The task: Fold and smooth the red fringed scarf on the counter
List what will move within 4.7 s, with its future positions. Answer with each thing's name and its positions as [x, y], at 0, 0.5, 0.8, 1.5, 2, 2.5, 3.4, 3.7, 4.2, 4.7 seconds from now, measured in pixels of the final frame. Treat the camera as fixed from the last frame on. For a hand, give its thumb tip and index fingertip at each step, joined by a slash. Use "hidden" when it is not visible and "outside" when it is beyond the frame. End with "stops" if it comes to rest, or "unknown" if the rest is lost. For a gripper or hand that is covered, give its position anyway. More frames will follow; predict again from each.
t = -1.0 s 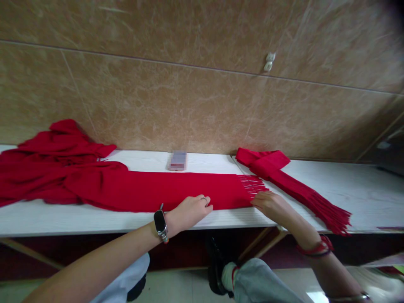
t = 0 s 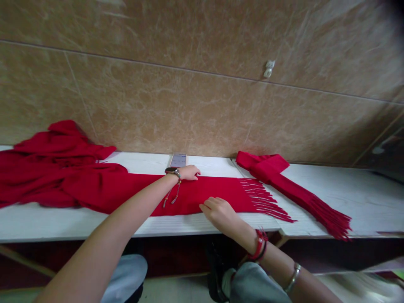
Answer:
red fringed scarf: [177, 198] [179, 197] [179, 197] [184, 190] [212, 188] [181, 184] [149, 177] [165, 191] [154, 190] [150, 193]
left hand: [198, 180]/[201, 177] [202, 180]/[203, 177] [201, 178]/[203, 178] [212, 160]/[213, 160] [245, 161]/[246, 161] [245, 175]/[246, 175] [195, 185]/[198, 175] [159, 188]/[163, 179] [88, 181]/[88, 173] [90, 172]/[100, 164]
right hand: [205, 210]/[204, 213] [200, 209]/[200, 213] [200, 209]/[200, 213] [215, 197]/[209, 194] [262, 194]/[252, 186] [262, 204]/[252, 200] [234, 192]/[226, 181] [206, 196]/[201, 187] [211, 197]/[204, 188] [206, 193]/[203, 185]

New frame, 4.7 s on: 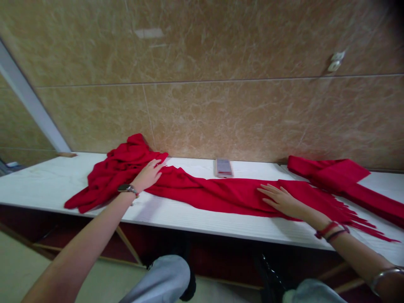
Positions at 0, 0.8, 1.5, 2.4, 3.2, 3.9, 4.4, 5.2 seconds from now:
red fringed scarf: [205, 193] [218, 194] [222, 193] [223, 195] [220, 189] [208, 188] [204, 187] [204, 189]
left hand: [160, 172]/[165, 165] [207, 194]/[215, 190] [209, 206]/[218, 206] [206, 206]/[215, 213] [227, 215]/[231, 216] [239, 203]/[237, 191] [239, 202]/[234, 189] [237, 194]/[234, 186]
right hand: [261, 198]/[254, 189] [241, 203]/[234, 202] [268, 213]/[259, 214] [269, 218]/[261, 221] [272, 222]/[264, 224] [247, 201]/[242, 188] [256, 198]/[251, 190] [258, 194]/[255, 185]

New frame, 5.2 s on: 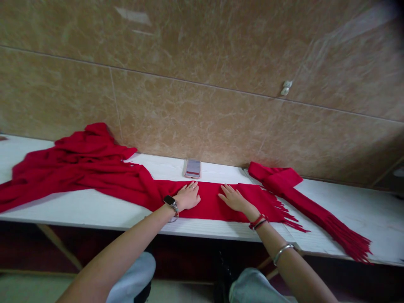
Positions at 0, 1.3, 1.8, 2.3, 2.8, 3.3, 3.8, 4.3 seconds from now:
red fringed scarf: [169, 189] [167, 190] [168, 191] [167, 190] [169, 190] [176, 189] [183, 193] [187, 193]
right hand: [219, 195]/[219, 186] [216, 196]/[216, 187] [206, 194]/[207, 184] [225, 195]/[224, 186] [235, 210]/[230, 198] [239, 217]/[231, 208] [244, 214]/[240, 217] [249, 215]/[244, 218]

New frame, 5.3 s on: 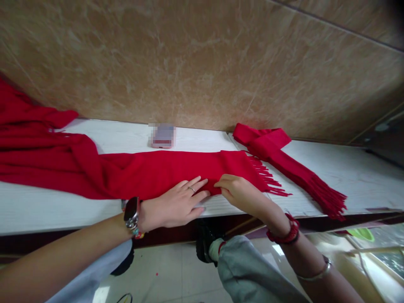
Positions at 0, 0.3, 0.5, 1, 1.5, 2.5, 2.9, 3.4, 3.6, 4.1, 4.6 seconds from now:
red fringed scarf: [142, 173] [135, 174] [134, 174] [124, 167] [117, 166] [114, 166] [131, 175] [126, 175] [128, 177] [133, 176] [132, 171]
left hand: [204, 209]/[208, 195] [203, 210]/[209, 193] [203, 211]/[210, 194] [179, 181]/[178, 163] [177, 183]/[171, 160] [175, 180]/[171, 160] [121, 156]/[129, 156] [106, 146]/[113, 147] [120, 166]/[128, 162] [126, 158]/[129, 159] [120, 143]/[128, 145]
right hand: [221, 187]/[213, 190] [217, 182]/[205, 183] [215, 171]/[203, 169] [199, 173]/[193, 162] [176, 165]/[175, 155] [196, 173]/[196, 161] [163, 170]/[166, 158] stops

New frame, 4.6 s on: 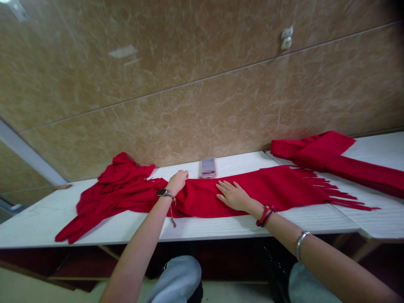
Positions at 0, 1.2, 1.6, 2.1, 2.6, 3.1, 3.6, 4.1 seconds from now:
red fringed scarf: [194, 197] [182, 195] [184, 194] [183, 193] [183, 194] [182, 195] [183, 194] [185, 195]
left hand: [185, 178]/[188, 179] [210, 193]/[208, 182] [215, 195]/[212, 185] [211, 189]/[212, 180] [214, 189]/[213, 181] [213, 190]/[213, 182] [214, 189]/[213, 182] [221, 191]/[218, 182]
right hand: [217, 195]/[215, 186] [218, 195]/[217, 185] [229, 192]/[225, 183] [223, 188]/[222, 179] unknown

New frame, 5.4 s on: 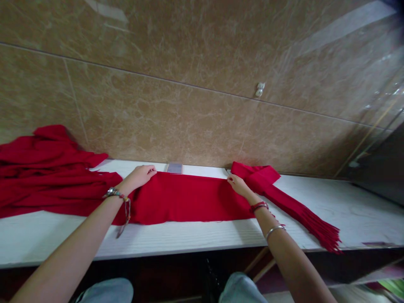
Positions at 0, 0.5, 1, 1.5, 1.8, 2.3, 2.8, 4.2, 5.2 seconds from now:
red fringed scarf: [155, 198] [163, 201] [155, 198] [152, 199] [156, 199] [153, 200] [152, 201] [154, 199] [143, 203]
left hand: [156, 172]/[155, 177] [168, 178]/[170, 177] [223, 185]/[222, 182] [218, 184]/[222, 177] [221, 196]/[223, 188] [213, 202]/[211, 192] [211, 202]/[209, 191] [211, 203]/[207, 192] [111, 193]/[113, 189]
right hand: [228, 181]/[225, 182] [226, 184]/[222, 185] [228, 183]/[225, 183] [228, 184]/[224, 181] [230, 189]/[226, 183] [225, 197]/[221, 188] [228, 196]/[224, 188] [227, 196]/[227, 187] [188, 209]/[186, 197]

